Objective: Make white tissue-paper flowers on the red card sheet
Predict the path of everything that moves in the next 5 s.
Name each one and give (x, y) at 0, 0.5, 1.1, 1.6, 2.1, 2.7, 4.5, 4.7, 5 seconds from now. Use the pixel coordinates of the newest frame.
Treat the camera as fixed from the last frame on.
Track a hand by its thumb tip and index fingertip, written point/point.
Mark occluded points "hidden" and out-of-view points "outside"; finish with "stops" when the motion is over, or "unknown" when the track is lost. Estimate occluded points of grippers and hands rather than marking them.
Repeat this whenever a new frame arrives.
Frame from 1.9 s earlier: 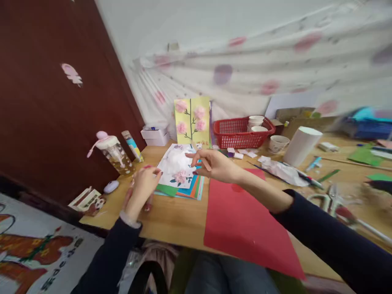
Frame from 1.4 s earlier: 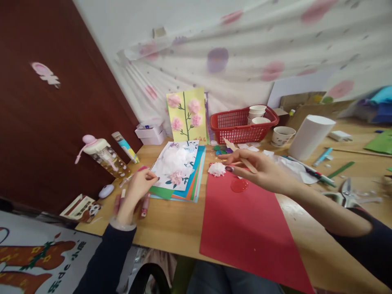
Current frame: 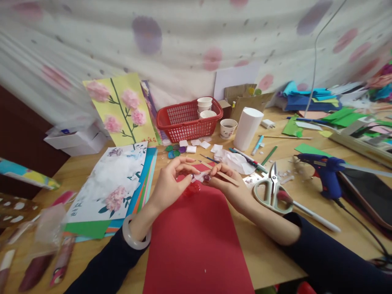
wooden craft stick: (222, 173) (224, 174) (228, 176) (225, 180) (215, 172) (212, 168) (206, 183) (210, 181) (212, 177)
small white tissue square: (200, 176) (202, 177) (206, 174) (204, 182) (209, 179) (191, 176) (192, 180) stops
left hand: (194, 175)/(193, 163) (196, 177)/(199, 159) (203, 175)/(199, 173) (200, 180)/(204, 180) (201, 180)/(209, 177) (187, 174)/(190, 175) (188, 179)/(193, 180) (189, 179)/(193, 180) (183, 175)/(189, 172)
right hand: (207, 177)/(214, 175) (208, 177)/(217, 177) (210, 176)/(219, 178) (206, 181)/(219, 182) (214, 179)/(220, 180) (221, 159)/(213, 168) (203, 174)/(206, 185) (213, 168)/(209, 182) (225, 160)/(216, 176)

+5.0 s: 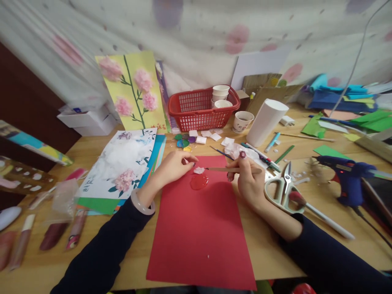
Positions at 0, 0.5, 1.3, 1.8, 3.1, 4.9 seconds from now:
wooden craft stick: (224, 169) (226, 166) (246, 169) (241, 156) (223, 158) (221, 160)
left hand: (192, 165)/(198, 163) (207, 169)/(205, 173) (116, 148)/(119, 141) (93, 180)/(91, 192) (14, 236)/(19, 241) (154, 172)/(155, 169)
right hand: (241, 153)/(227, 169) (248, 147)/(234, 162) (266, 140)/(254, 165) (249, 148)/(236, 152) (231, 161)/(220, 159) (230, 168)/(222, 171)

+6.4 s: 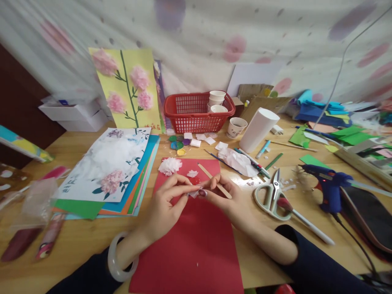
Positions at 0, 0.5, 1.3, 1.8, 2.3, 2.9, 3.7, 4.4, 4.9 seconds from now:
wooden craft stick: (214, 180) (214, 182) (215, 176) (215, 176) (216, 172) (223, 173) (213, 177) stops
small white tissue square: (195, 193) (195, 195) (195, 191) (196, 193) (182, 175) (194, 174) stops
left hand: (186, 192)/(202, 188) (187, 194)/(195, 190) (193, 190)/(193, 190) (188, 194)/(201, 188) (180, 178)/(184, 175) (191, 171)/(194, 173) (193, 170)/(198, 174) (191, 171)/(194, 178) (192, 171)/(197, 177)
right hand: (202, 191)/(214, 190) (202, 191)/(212, 190) (202, 191)/(216, 192) (203, 191)/(215, 190) (229, 169)/(212, 169) (242, 160)/(221, 170) (220, 172)/(210, 180) (217, 173)/(209, 181) (216, 170)/(210, 181)

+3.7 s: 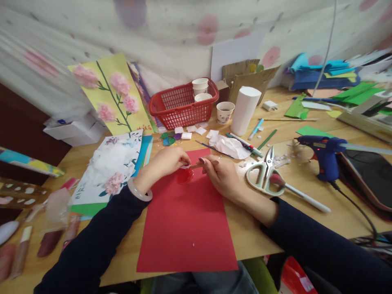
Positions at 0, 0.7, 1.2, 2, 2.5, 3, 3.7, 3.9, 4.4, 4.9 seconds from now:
wooden craft stick: (199, 165) (198, 165) (198, 164) (210, 157) (210, 157) (207, 162) (206, 156) (206, 157) (212, 144) (207, 149)
red card sheet: (186, 208) (186, 208) (186, 208) (186, 208) (187, 211) (188, 193) stops
small white tissue square: (186, 166) (186, 167) (186, 167) (182, 156) stops
left hand: (185, 162)/(191, 165) (183, 163)/(187, 169) (184, 163)/(190, 168) (177, 157)/(184, 152) (163, 230)/(167, 205) (182, 219)/(175, 195) (114, 181)/(116, 181) (131, 176)/(130, 175) (131, 173)/(128, 166) (126, 172)/(124, 165)
right hand: (202, 159)/(199, 168) (200, 160)/(199, 170) (200, 158)/(199, 169) (228, 139)/(209, 156) (228, 138)/(212, 154) (221, 141)/(211, 158) (217, 142)/(212, 152) (217, 141)/(212, 152) (222, 141)/(212, 142) (217, 144)/(208, 148)

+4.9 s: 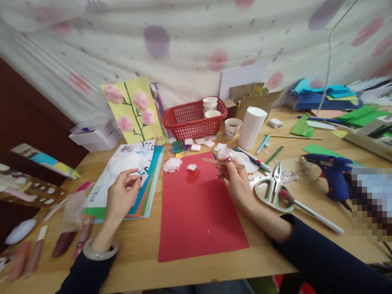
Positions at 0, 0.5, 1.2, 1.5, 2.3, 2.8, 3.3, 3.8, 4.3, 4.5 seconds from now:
wooden craft stick: (217, 162) (211, 165) (210, 165) (210, 165) (210, 164) (211, 165) (208, 166) (202, 164) (198, 162) (194, 163)
small white tissue square: (135, 175) (166, 191) (171, 196) (182, 169) (191, 165) stops
left hand: (141, 179)/(138, 171) (161, 183)/(162, 179) (166, 192)/(168, 183) (180, 168)/(175, 164) (187, 165)/(183, 163) (190, 169)/(190, 168) (181, 172)/(188, 164) (182, 178)/(186, 161) stops
right hand: (227, 158)/(218, 161) (211, 162)/(206, 173) (212, 161)/(207, 167) (212, 160)/(207, 169) (211, 162)/(205, 169) (215, 159)/(207, 167) (208, 159)/(203, 169) (201, 155)/(201, 167) (199, 154)/(199, 165) (194, 158)/(196, 169)

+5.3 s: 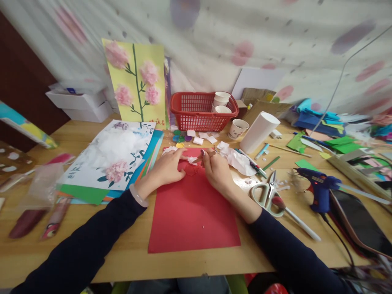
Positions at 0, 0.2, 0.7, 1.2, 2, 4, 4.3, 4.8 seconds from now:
wooden craft stick: (201, 158) (205, 156) (205, 157) (206, 158) (205, 158) (242, 156) (230, 151) (218, 155)
small white tissue square: hidden hidden hidden hidden hidden (210, 157) (203, 160) (200, 163)
left hand: (181, 170)/(189, 153) (181, 170)/(188, 152) (181, 170)/(189, 151) (181, 170)/(188, 152) (181, 170)/(187, 151) (207, 154)/(208, 157) (201, 156)/(202, 160) (198, 158)/(200, 158)
right hand: (203, 151)/(200, 160) (210, 149)/(204, 159) (207, 151)/(204, 164) (208, 152)/(203, 162) (208, 151)/(202, 160) (257, 150)/(236, 156) (239, 147)/(226, 156) (224, 148)/(214, 159)

